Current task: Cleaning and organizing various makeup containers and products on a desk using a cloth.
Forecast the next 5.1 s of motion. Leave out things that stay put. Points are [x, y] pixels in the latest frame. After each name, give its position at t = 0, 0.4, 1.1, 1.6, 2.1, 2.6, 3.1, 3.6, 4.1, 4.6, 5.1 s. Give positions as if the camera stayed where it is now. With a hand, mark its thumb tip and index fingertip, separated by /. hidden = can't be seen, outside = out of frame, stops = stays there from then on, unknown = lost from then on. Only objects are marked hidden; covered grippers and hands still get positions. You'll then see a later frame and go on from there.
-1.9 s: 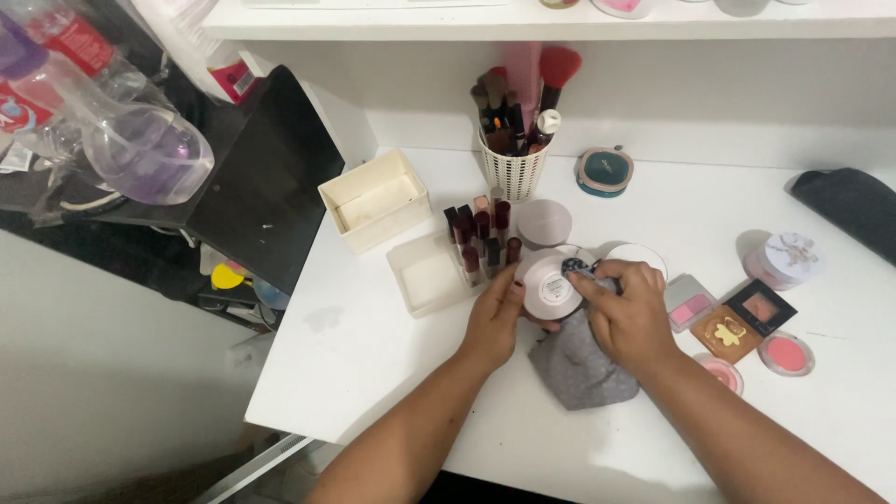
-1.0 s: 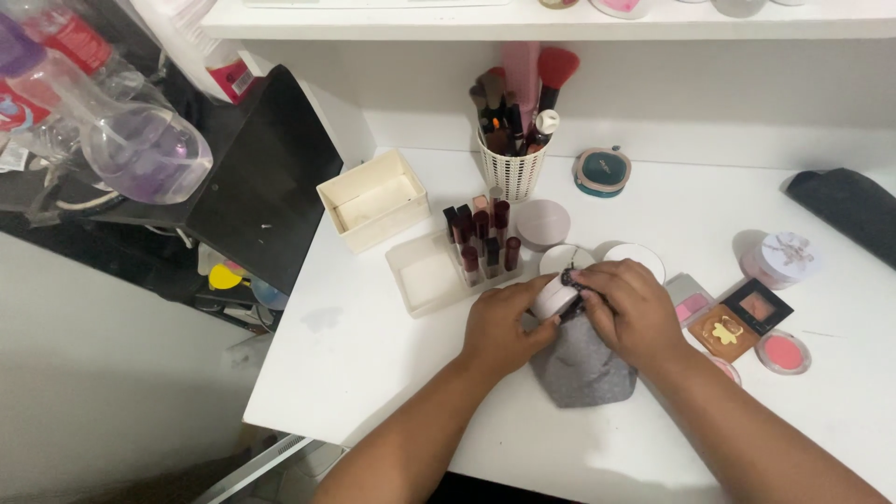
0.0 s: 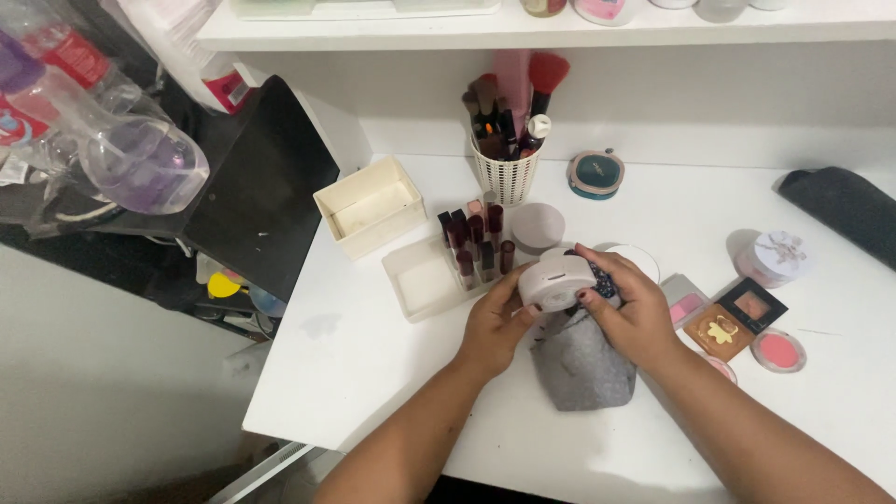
pale pink round powder jar: [556, 283] [538, 292] [541, 314] [534, 317] [535, 331] [534, 346] [531, 333] [542, 299] [542, 306] [490, 318] [410, 270]
grey cloth with dark patterned edge: [584, 358] [578, 373] [579, 379] [573, 385] [572, 392] [572, 395] [572, 397] [577, 388] [580, 391] [578, 372] [578, 372]
left hand: [539, 307]/[532, 266] [536, 303]/[531, 264] [519, 287]/[539, 279] [520, 302]/[523, 279] [519, 289]/[543, 283] [531, 310]/[536, 279] [518, 289]/[534, 282] [565, 341]/[528, 256] [558, 354]/[525, 272] [505, 374]/[474, 275] [427, 313]/[387, 239]
right hand: [579, 293]/[578, 250] [554, 332]/[537, 312] [582, 317]/[569, 299] [577, 323]/[559, 302] [577, 333]/[556, 315] [582, 344]/[553, 333] [568, 340]/[544, 315] [583, 308]/[567, 275] [598, 344]/[599, 340] [520, 372]/[487, 275] [433, 302]/[389, 229]

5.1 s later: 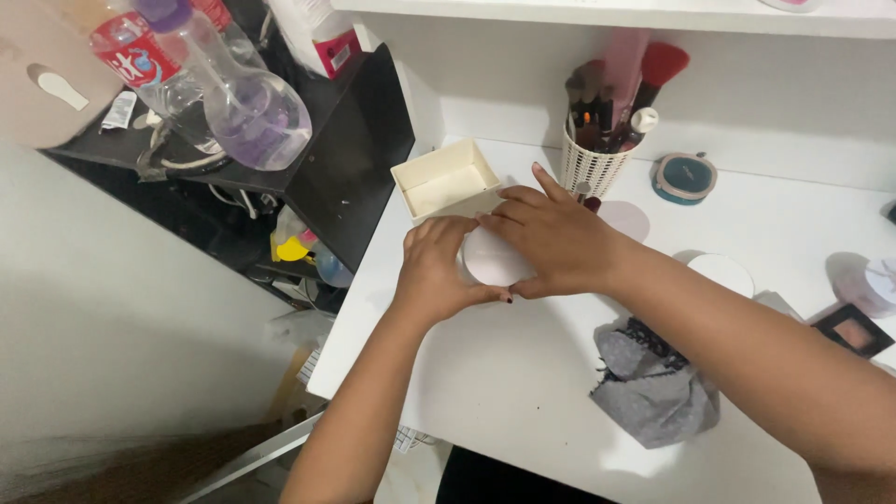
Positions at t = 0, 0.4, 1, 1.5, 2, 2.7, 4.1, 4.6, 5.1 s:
pale pink round powder jar: [496, 258] [498, 265] [498, 271] [517, 287] stops
pale pink round powder jar: [623, 224] [623, 224] [623, 224] [623, 224] [623, 224] [620, 225] [702, 212] [704, 332] [659, 362]
clear organizer tray with lipsticks: [551, 255] [551, 255] [551, 255] [538, 252] [558, 260] [574, 291] stops
left hand: [506, 304]/[473, 223] [502, 302]/[485, 229] [500, 306]/[481, 242] [502, 302]/[482, 244] [506, 311]/[500, 248] [549, 219]/[559, 221] [622, 217]/[647, 197] [636, 335]/[624, 276] [649, 371]/[632, 331]
right hand: [517, 294]/[479, 214] [522, 290]/[487, 223] [513, 261]/[507, 245] [600, 230]/[598, 153] [637, 292]/[637, 206] [642, 259]/[625, 195] [714, 272]/[701, 168] [714, 387]/[699, 289] [692, 408]/[681, 302]

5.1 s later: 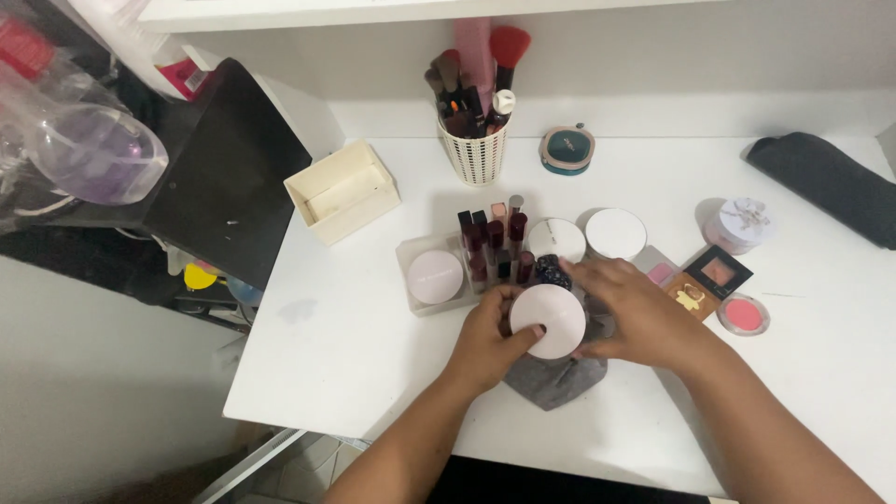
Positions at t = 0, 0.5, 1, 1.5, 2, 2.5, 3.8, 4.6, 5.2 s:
pale pink round powder jar: [546, 321] [545, 329] [544, 332] [542, 328] [545, 326] [541, 319] [560, 335] [559, 335] [574, 310]
grey cloth with dark patterned edge: [557, 370] [602, 346] [569, 336] [580, 321] [563, 314] [559, 311] [588, 318] [597, 339] [605, 322]
left hand: [540, 330]/[527, 296] [537, 332]/[530, 300] [502, 317]/[547, 288] [514, 307]/[548, 290] [509, 302]/[546, 286] [512, 308]/[540, 292] [543, 346]/[557, 297] [569, 383]/[553, 282] [569, 353]/[575, 272]
right hand: [580, 356]/[559, 262] [585, 317]/[594, 291] [574, 364]/[557, 336] [577, 340]/[566, 313] [574, 344]/[549, 317] [561, 350]/[538, 338] [590, 322]/[578, 294] [606, 319]/[573, 296] [631, 309]/[605, 277]

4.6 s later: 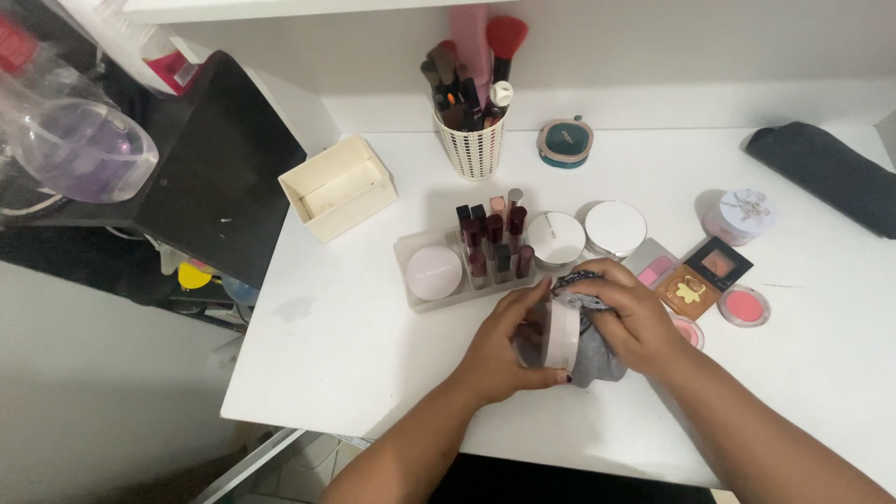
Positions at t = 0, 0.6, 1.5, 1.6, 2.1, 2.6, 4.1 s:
pale pink round powder jar: [553, 333] [566, 311] [554, 294] [553, 293] [553, 290] [552, 290] [566, 309]
grey cloth with dark patterned edge: [592, 336] [600, 320] [587, 310] [572, 305] [589, 289] [586, 325] [573, 326]
left hand: [565, 381]/[547, 279] [564, 351]/[569, 269] [518, 281]/[561, 276] [520, 283]/[550, 281] [528, 297]/[552, 283] [535, 311]/[543, 271] [568, 360]/[543, 249]
right hand: [601, 315]/[568, 293] [626, 305]/[599, 273] [598, 299]/[586, 273] [577, 325]/[563, 303] [561, 330]/[547, 322] [602, 282]/[590, 266] [575, 349]/[553, 327]

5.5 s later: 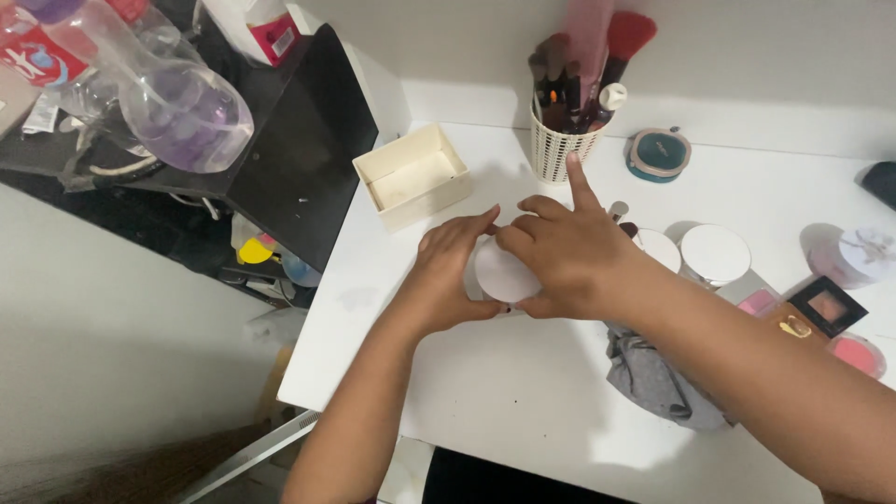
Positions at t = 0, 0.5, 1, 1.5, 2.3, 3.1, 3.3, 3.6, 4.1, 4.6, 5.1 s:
pale pink round powder jar: [507, 269] [509, 278] [508, 278] [512, 274] [522, 279] stops
teal jar with rose-gold rim: [658, 154] [658, 154] [658, 154] [658, 154] [658, 154] [662, 153] [667, 166] [689, 185] [772, 212] [696, 326] [642, 332]
left hand: [501, 315]/[497, 210] [509, 322]/[510, 223] [511, 318]/[511, 228] [522, 314]/[513, 207] [695, 205]/[710, 77] [669, 179]/[661, 171] [675, 190]/[668, 180] [679, 205]/[671, 193] [774, 212]/[744, 116] [658, 291]/[684, 292] [604, 281]/[666, 299]
right hand: [533, 311]/[506, 239] [534, 309]/[512, 249] [531, 279]/[517, 248] [534, 303]/[527, 242] [744, 197]/[760, 113] [661, 181]/[670, 154] [666, 191]/[673, 163] [684, 223]/[696, 189] [762, 276]/[794, 178] [711, 381]/[726, 287] [714, 390]/[689, 352]

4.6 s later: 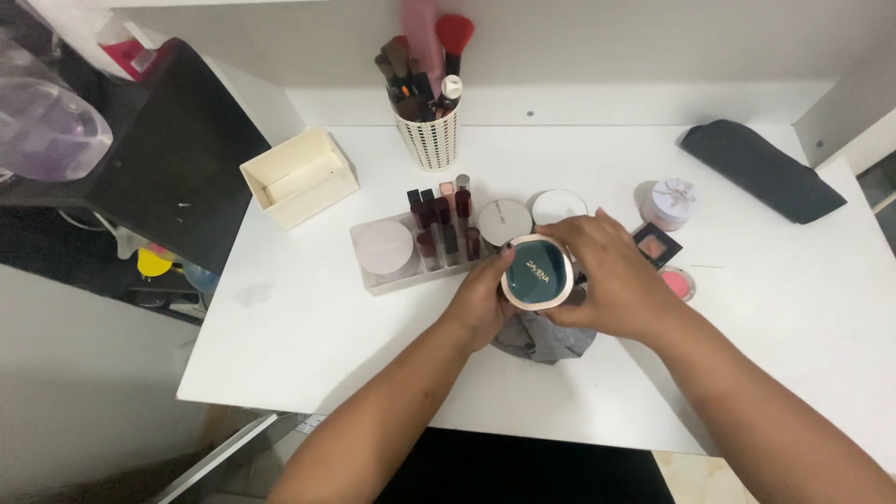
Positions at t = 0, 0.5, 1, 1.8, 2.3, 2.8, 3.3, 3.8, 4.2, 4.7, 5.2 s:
grey cloth with dark patterned edge: [542, 337] [548, 334] [517, 304] [517, 307] [542, 290] [517, 327] [531, 304] [557, 289] [560, 295] [544, 311] [559, 295]
teal jar with rose-gold rim: [536, 272] [504, 286] [508, 281] [511, 287] [511, 300] [509, 292] [517, 294] [522, 301] [521, 309] [505, 285] [518, 286]
left hand: [507, 248]/[535, 248] [466, 247]/[522, 255] [470, 261]/[521, 255] [482, 267]/[525, 262] [478, 268]/[521, 267] [472, 266]/[518, 258] [497, 277]/[531, 267] [556, 344]/[532, 267] [536, 339]/[528, 271] [483, 276]/[490, 260] [512, 278]/[519, 260]
right hand: [545, 313]/[543, 233] [570, 326]/[549, 298] [527, 344]/[505, 317] [518, 341]/[492, 319] [546, 314]/[534, 271] [521, 346]/[504, 321] [533, 329]/[514, 302] [569, 290]/[553, 261] [575, 298]/[548, 271] [538, 319]/[542, 266] [564, 301]/[565, 262]

